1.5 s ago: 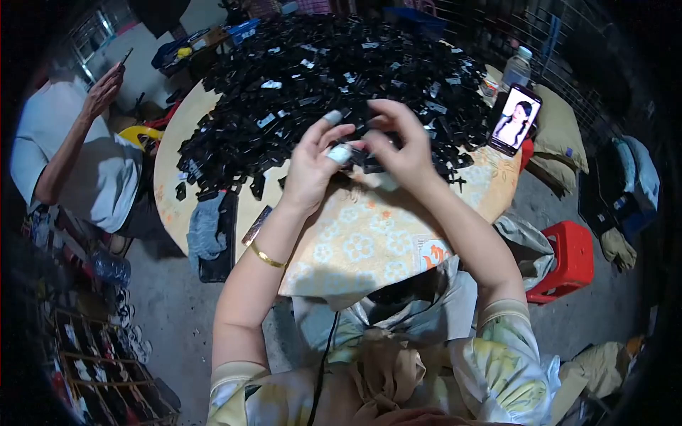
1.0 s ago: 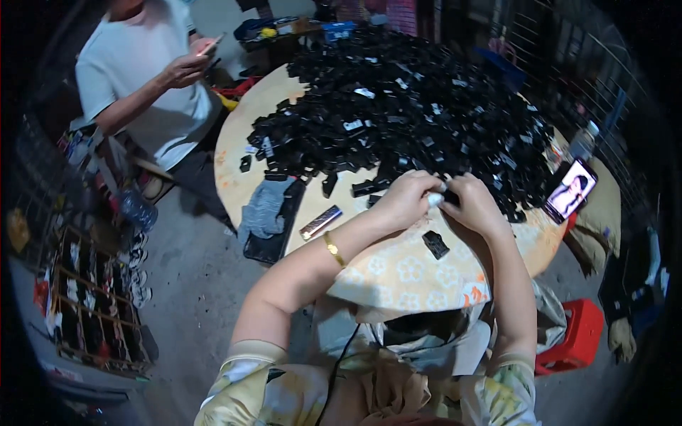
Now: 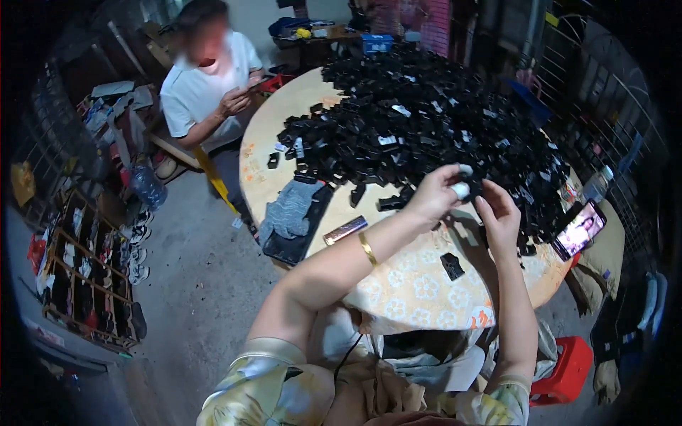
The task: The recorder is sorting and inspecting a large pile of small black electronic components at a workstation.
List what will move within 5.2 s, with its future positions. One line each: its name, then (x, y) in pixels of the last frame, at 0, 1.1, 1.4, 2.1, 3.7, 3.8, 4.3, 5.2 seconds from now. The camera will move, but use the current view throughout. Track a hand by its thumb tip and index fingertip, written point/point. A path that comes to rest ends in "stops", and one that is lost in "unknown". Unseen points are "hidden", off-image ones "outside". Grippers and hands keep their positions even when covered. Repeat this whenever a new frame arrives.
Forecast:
black plastic component: (473, 187) (469, 182) (475, 195) (431, 280) stops
black plastic component: hidden hidden hidden hidden (452, 199) (453, 200) (446, 197) (448, 248)
left hand: (465, 189)/(469, 170) (461, 188)/(459, 173) (465, 190)/(465, 175) (422, 239)/(426, 217) (440, 200)/(449, 190) (443, 201)/(452, 190) (450, 197)/(452, 183) (414, 199)/(421, 181)
right hand: (477, 200)/(482, 182) (468, 197)/(477, 179) (467, 205)/(477, 186) (433, 227)/(433, 213) (451, 207)/(459, 194) (452, 208)/(460, 194) (448, 211)/(459, 196) (451, 205)/(455, 192)

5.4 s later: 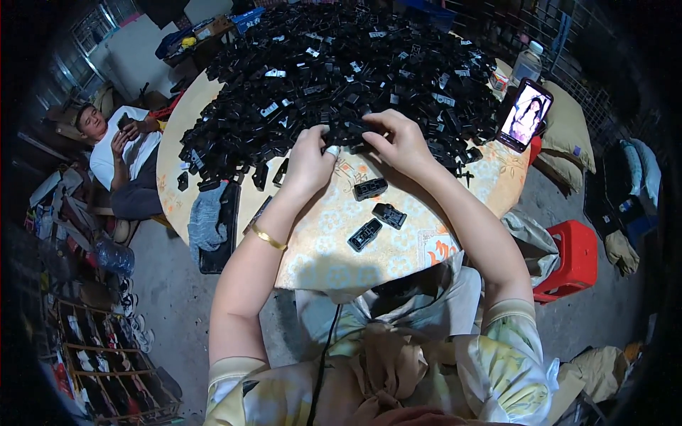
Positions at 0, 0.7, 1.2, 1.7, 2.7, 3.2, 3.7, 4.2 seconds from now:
black plastic component: (346, 134) (346, 141) (344, 168) (341, 192) stops
black plastic component: hidden hidden hidden (371, 145) (359, 139) (357, 135) (372, 138) (394, 198)
left hand: (326, 150)/(324, 130) (339, 133)/(340, 121) (377, 195)/(373, 170) (335, 156)/(331, 140) (344, 142)/(349, 134) (343, 145)/(345, 128) (354, 152)/(356, 133) (377, 195)/(380, 176)
right hand: (365, 136)/(364, 117) (353, 151)/(348, 131) (369, 152)/(366, 137) (380, 152)/(380, 136) (357, 137)/(356, 126) (354, 139)/(349, 124) (353, 143)/(357, 126) (380, 129)/(381, 119)

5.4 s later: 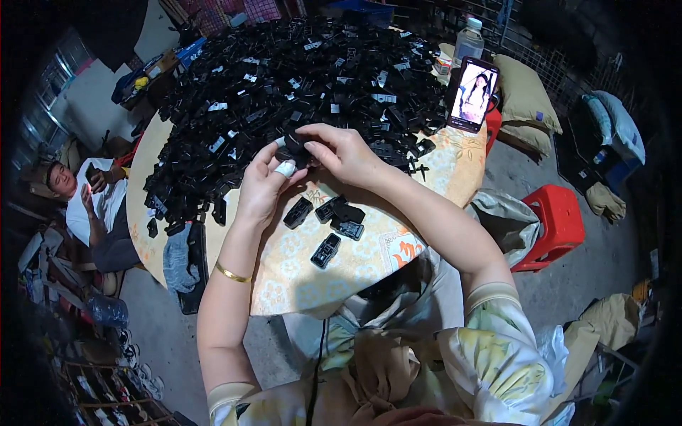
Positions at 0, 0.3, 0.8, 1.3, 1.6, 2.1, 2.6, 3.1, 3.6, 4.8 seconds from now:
black plastic component: (295, 148) (298, 149) (300, 153) (301, 155) (294, 158) (292, 168) (331, 207) (323, 217) stops
black plastic component: hidden hidden hidden hidden hidden hidden hidden hidden (295, 142) (283, 159)
left hand: (291, 163)/(290, 142) (293, 161)/(293, 143) (296, 159)/(298, 141) (296, 159)/(305, 146) (298, 170)/(298, 152) (301, 162)/(287, 142) (334, 201)/(340, 173) (306, 168)/(304, 153) (301, 154)/(298, 138) (293, 160)/(289, 138)
right hand: (308, 149)/(298, 135) (314, 147)/(301, 132) (319, 144)/(311, 148) (319, 148)/(309, 140) (314, 150)/(307, 142) (310, 161)/(299, 154) (328, 144)/(312, 132) (319, 151)/(320, 140) (306, 144)/(304, 126) (334, 117)/(337, 82)

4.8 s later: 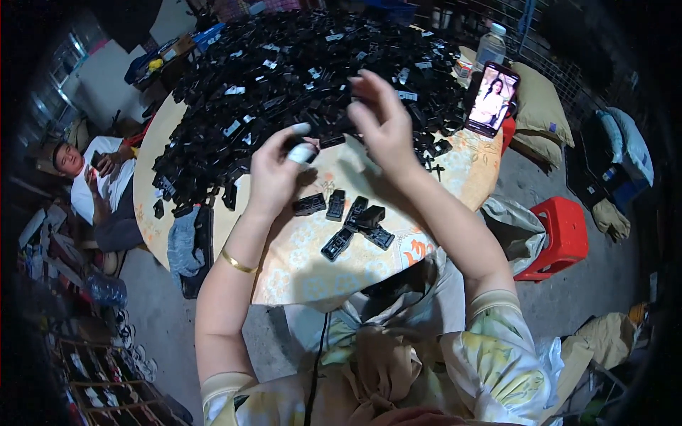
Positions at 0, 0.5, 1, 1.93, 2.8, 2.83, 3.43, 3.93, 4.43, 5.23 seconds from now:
black plastic component: (302, 148) (355, 190) stops
black plastic component: hidden hidden (321, 145) (316, 155) (315, 157) (313, 157) (328, 192) stops
left hand: (311, 149)/(308, 128) (300, 153)/(289, 147) (286, 157)/(293, 145) (298, 149)/(309, 144) (313, 161)/(319, 147) (312, 160)/(317, 145) (294, 158)/(290, 143) (297, 149)/(296, 138) (283, 141)/(282, 131) (278, 140)/(281, 131)
right hand: (355, 110)/(362, 76) (337, 148)/(330, 136) (324, 152)/(319, 139) (326, 159)/(313, 144) (324, 158)/(313, 135) (325, 154)/(315, 128) (353, 133)/(346, 115) (330, 133)/(320, 121) (344, 128)/(338, 104) (285, 119)/(287, 112)

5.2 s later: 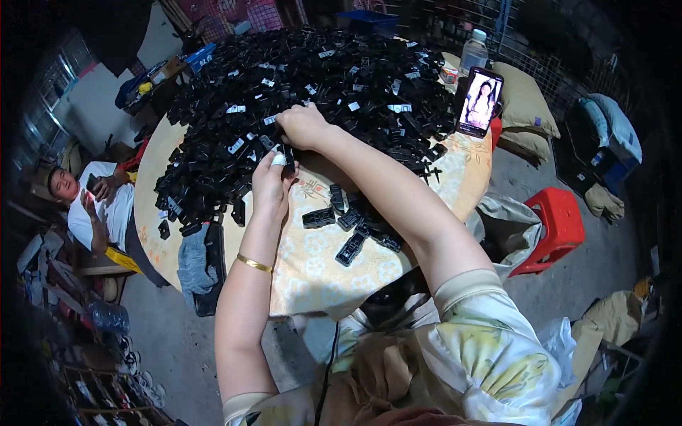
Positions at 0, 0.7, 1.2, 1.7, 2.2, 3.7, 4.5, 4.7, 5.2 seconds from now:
black plastic component: (287, 160) (306, 146) (311, 150) (312, 153) (307, 161) (317, 194) stops
left hand: (281, 156)/(282, 148) (291, 152)/(299, 140) (306, 157)/(305, 135) (307, 160)/(306, 140) (296, 153)/(301, 144) (294, 167)/(290, 155) (311, 157)/(311, 145) (300, 158)/(297, 140) (312, 165)/(312, 149)
right hand: (285, 136)/(286, 129) (324, 142)/(311, 130) (324, 144)/(317, 138) (322, 145)/(316, 143) (318, 148)/(316, 132) (337, 135)/(328, 127) (327, 153)/(321, 131) (327, 155)/(317, 134) (324, 156)/(315, 134)

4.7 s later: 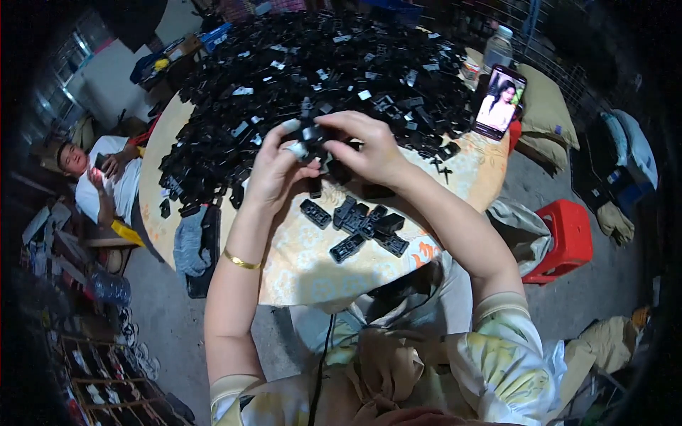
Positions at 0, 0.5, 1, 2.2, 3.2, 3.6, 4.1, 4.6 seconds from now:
black plastic component: (312, 137) (315, 135) (313, 134) (318, 188) stops
black plastic component: hidden hidden hidden hidden hidden (329, 117) (322, 130) (298, 155)
left hand: (302, 144)/(302, 125) (315, 153)/(316, 135) (309, 144)/(307, 128) (322, 161)/(307, 155) (307, 113)/(301, 102) (327, 125)/(323, 111) (330, 137)/(323, 120) (306, 157)/(303, 144)
right hand: (331, 143)/(321, 120) (328, 144)/(321, 120) (325, 147)/(321, 123) (347, 176)/(344, 159) (348, 122)/(350, 95) (341, 125)/(340, 102) (337, 138)/(325, 116) (351, 196)/(350, 174)

